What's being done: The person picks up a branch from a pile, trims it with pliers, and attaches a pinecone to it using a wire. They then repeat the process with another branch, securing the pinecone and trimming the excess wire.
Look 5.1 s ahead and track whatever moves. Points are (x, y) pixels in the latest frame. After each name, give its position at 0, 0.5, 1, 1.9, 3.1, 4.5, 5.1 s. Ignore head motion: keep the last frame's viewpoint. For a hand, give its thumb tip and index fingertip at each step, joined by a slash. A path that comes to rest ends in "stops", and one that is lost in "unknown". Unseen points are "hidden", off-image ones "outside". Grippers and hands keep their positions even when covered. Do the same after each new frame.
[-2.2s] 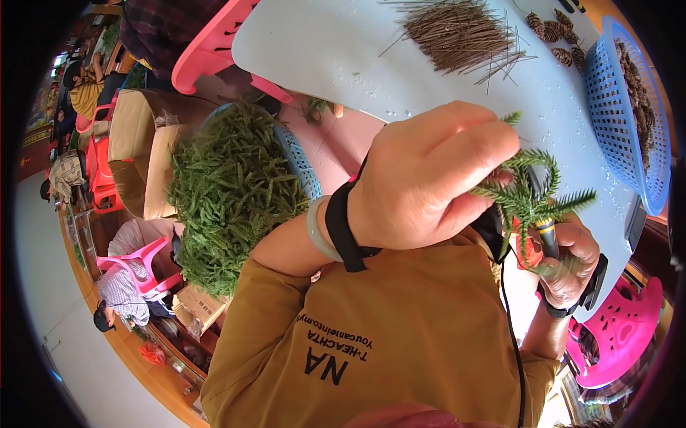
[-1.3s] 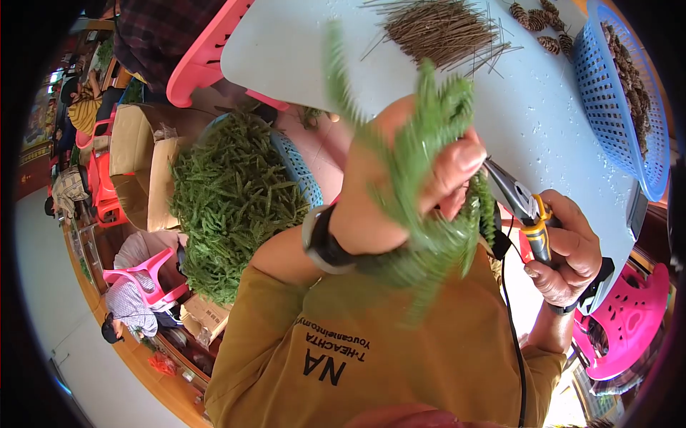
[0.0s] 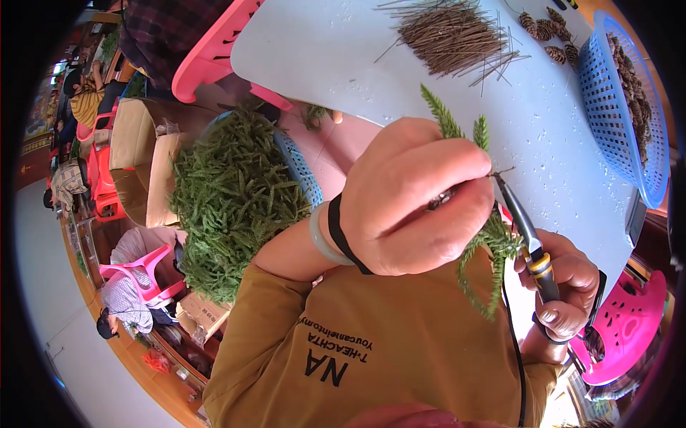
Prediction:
green fir sprig with wired pinecone: (488, 219) (487, 222) (491, 199) (475, 143) (511, 227) (486, 210) (491, 211)
yellow and gray needle-nose pliers: (534, 248) (536, 232) (535, 237) (542, 239) (542, 226) (539, 233) (538, 226)
left hand: (477, 178)/(481, 185) (484, 179)/(480, 177) (464, 180)/(467, 185) (465, 170)/(482, 198) (480, 184)/(489, 190) (479, 163)/(482, 152) (479, 164)/(488, 145)
right hand: (541, 325)/(538, 284) (536, 306)/(538, 265) (547, 308)/(538, 270) (548, 305)/(537, 269) (551, 289)/(539, 250) (549, 298)/(540, 265) (543, 291)/(534, 257)

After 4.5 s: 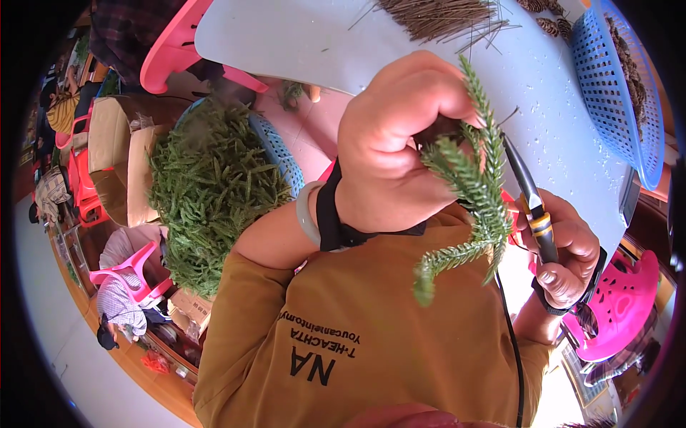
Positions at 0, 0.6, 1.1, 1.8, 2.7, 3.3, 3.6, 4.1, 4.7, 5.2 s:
green fir sprig with wired pinecone: (480, 187) (486, 189) (485, 188) (440, 167) (454, 179) (466, 178) (463, 178) (464, 181) (460, 191) (461, 186)
yellow and gray needle-nose pliers: (536, 212) (535, 204) (531, 199) (538, 210) (566, 194) (568, 191) (563, 187) (554, 192) (543, 206) (541, 202)
left hand: (470, 134)/(475, 120) (470, 136)/(482, 113) (470, 134)/(474, 106) (501, 178)/(503, 153) (482, 141)/(474, 109) (483, 141)/(476, 110) (482, 140)/(474, 111) (491, 141)/(483, 114) (489, 150)/(490, 120) (485, 147)/(484, 124)
right hand: (549, 282)/(537, 245) (543, 275)/(532, 237) (540, 269)/(528, 232) (531, 265)/(535, 222) (568, 219)/(587, 210) (576, 211)/(589, 208) (570, 210)/(584, 209) (548, 229)/(568, 220) (540, 277)/(552, 250) (530, 272)/(546, 246)

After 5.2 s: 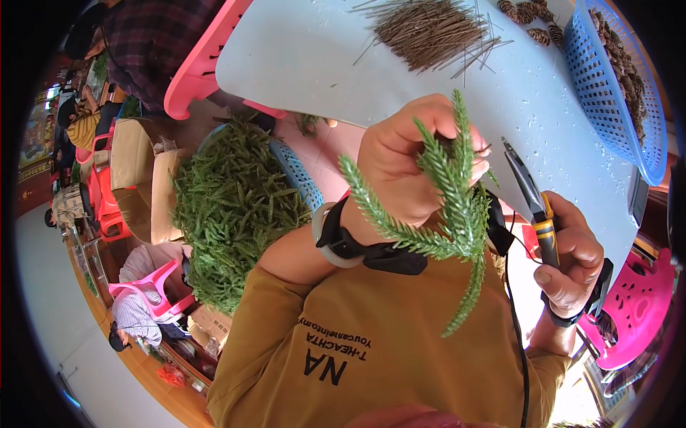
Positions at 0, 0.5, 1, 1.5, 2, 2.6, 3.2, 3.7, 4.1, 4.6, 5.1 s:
green fir sprig with wired pinecone: (456, 203) (467, 208) (467, 205) (467, 209) (468, 221) (451, 216) (446, 215) (450, 217) (470, 223) (475, 216) (482, 205)
yellow and gray needle-nose pliers: (540, 212) (521, 214) (515, 216) (516, 212) (521, 222) (520, 223) (522, 227) (522, 227) (522, 225) (519, 231) (527, 230)
left hand: (476, 166)/(472, 146) (475, 173)/(468, 155) (472, 177)/(462, 152) (477, 171)/(470, 152) (476, 185)/(468, 158) (479, 187)/(473, 161) (478, 193)/(470, 168) (477, 192)/(469, 165) (476, 188)/(468, 157) (468, 185)/(458, 167) (473, 196)/(459, 170)
right hand: (532, 280)/(547, 254) (512, 282)/(531, 254) (504, 272)/(523, 250) (517, 269)/(522, 216) (531, 279)/(515, 195) (535, 289)/(515, 206) (547, 279)/(505, 209) (543, 277)/(512, 205) (535, 287)/(513, 205) (512, 296)/(531, 205) (520, 288)/(548, 203)

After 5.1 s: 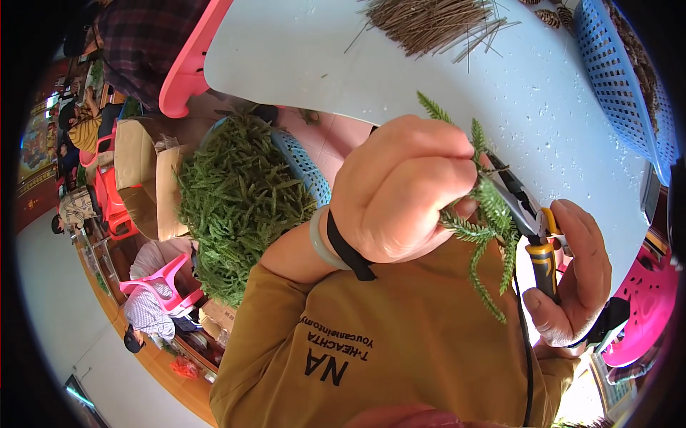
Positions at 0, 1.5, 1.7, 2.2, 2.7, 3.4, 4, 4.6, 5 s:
yellow and gray needle-nose pliers: (537, 233) (522, 223) (524, 222) (530, 234) (517, 236) (529, 232) (524, 234) (526, 230) (529, 223)
left hand: (479, 197)/(462, 171) (456, 180)/(455, 184) (460, 180)/(454, 179) (470, 201)/(469, 206) (464, 215)/(456, 213) (465, 202)/(465, 200) (468, 194)/(476, 185) (478, 201)/(476, 181) (475, 173)/(471, 164)
right hand: (527, 295)/(561, 205) (512, 280)/(542, 201) (515, 281)/(540, 197) (519, 290)/(553, 203) (503, 287)/(545, 211) (515, 284)/(554, 205) (511, 275)/(551, 205) (511, 272)/(549, 208) (516, 269)/(551, 198)

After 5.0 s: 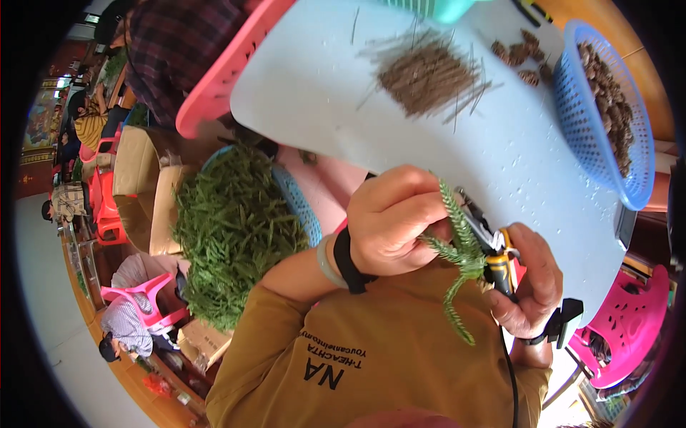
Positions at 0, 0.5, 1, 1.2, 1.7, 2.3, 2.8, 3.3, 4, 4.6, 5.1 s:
green fir sprig with wired pinecone: (461, 244) (407, 186) outside outside stops
yellow and gray needle-nose pliers: (495, 250) (548, 212) (557, 205) (552, 196) stops
handful of green fir sprigs: hidden hidden hidden hidden hidden hidden hidden hidden (208, 251) (152, 237) (306, 51)
left hand: (453, 214)/(450, 206) (430, 166)/(415, 139) outside outside (188, 176)/(186, 174) (269, 194)/(265, 197) (248, 221)/(237, 216) (232, 229)/(213, 229) (225, 254)/(212, 256) (161, 241)/(140, 245) (322, 76)/(345, 38)
right hand: (490, 292)/(518, 232) (539, 257)/(567, 214) (549, 242)/(571, 204) (551, 246)/(573, 209) (566, 212)/(577, 183) (552, 215)/(569, 183) (541, 222)/(562, 185) (542, 219)/(561, 182) (542, 214)/(561, 177) (545, 210)/(564, 176) (539, 218)/(562, 179)

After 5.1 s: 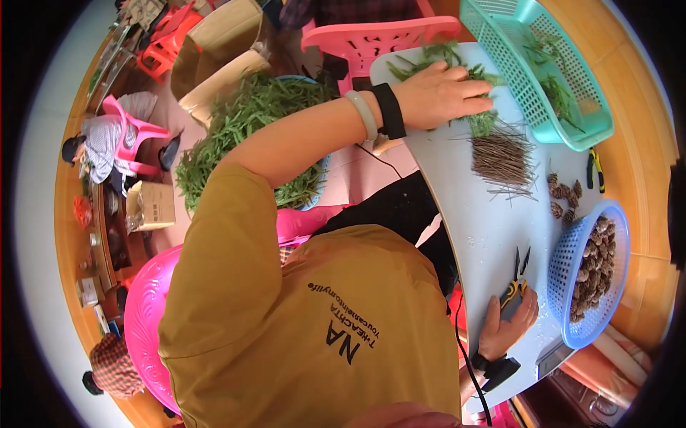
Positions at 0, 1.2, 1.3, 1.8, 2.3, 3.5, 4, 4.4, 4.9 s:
handful of green fir sprigs: (456, 81) (464, 99) stops
single green fir sprig: hidden hidden (449, 55) (434, 10) (527, 41) (560, 262) (547, 266) (541, 265) (529, 268)
left hand: (450, 103)/(483, 98) (448, 45)/(448, 32) (450, 56)/(455, 47) (442, 19)/(437, 20) (488, 48)/(510, 40) (520, 249)/(538, 229) (511, 253)/(544, 227) (530, 257)/(539, 232) (529, 244)/(530, 254)
right hand: (498, 300)/(530, 287) (499, 301)/(532, 289) (498, 301)/(531, 289) (499, 299)/(531, 288) (506, 310)/(535, 300) (548, 292)/(556, 269) (546, 295)/(558, 281) (535, 287)/(547, 268) (520, 285)/(531, 279)

